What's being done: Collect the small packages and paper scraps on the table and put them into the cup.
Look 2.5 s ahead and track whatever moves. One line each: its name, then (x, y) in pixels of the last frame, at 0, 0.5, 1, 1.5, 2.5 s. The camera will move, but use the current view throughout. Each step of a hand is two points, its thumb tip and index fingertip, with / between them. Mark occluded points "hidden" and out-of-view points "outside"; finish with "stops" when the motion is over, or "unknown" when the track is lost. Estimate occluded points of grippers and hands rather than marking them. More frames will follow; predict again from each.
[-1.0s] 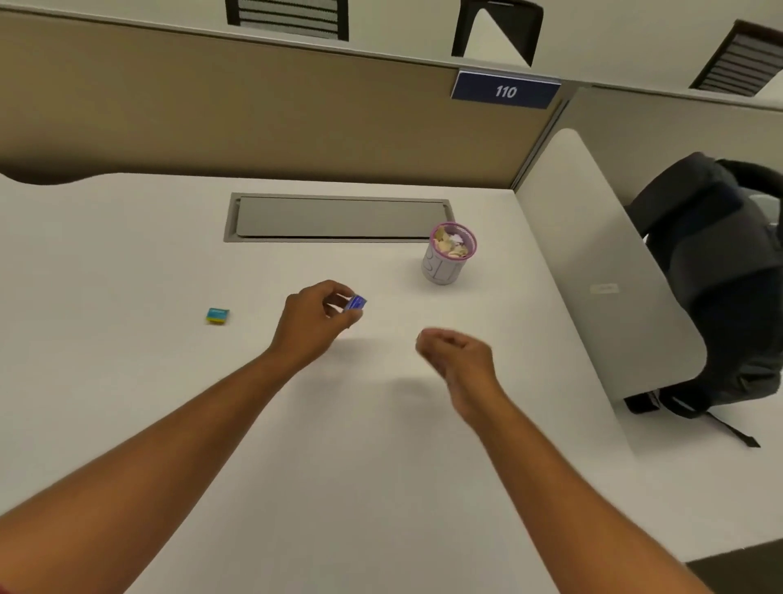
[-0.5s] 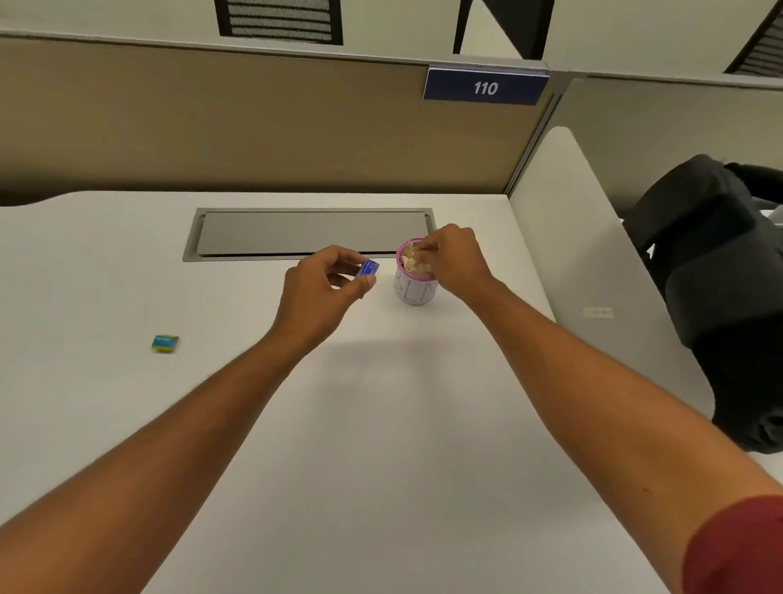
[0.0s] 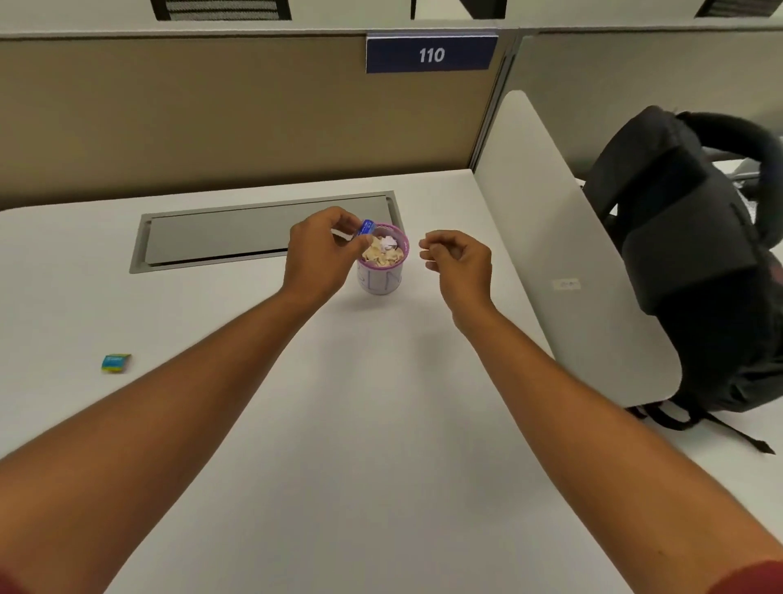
small blue package: (366, 228) (393, 250) (389, 259) stops
small teal and yellow package: (116, 363) (116, 363) (116, 363) (116, 363) (365, 238)
left hand: (370, 235)/(357, 227) (389, 251)/(382, 251) (365, 267)/(364, 255) (143, 380)/(112, 358) (365, 245)/(362, 235)
right hand: (436, 250)/(427, 241) (404, 350)/(408, 320) (402, 352)/(406, 320) (367, 381)/(351, 342) (366, 376)/(353, 340)

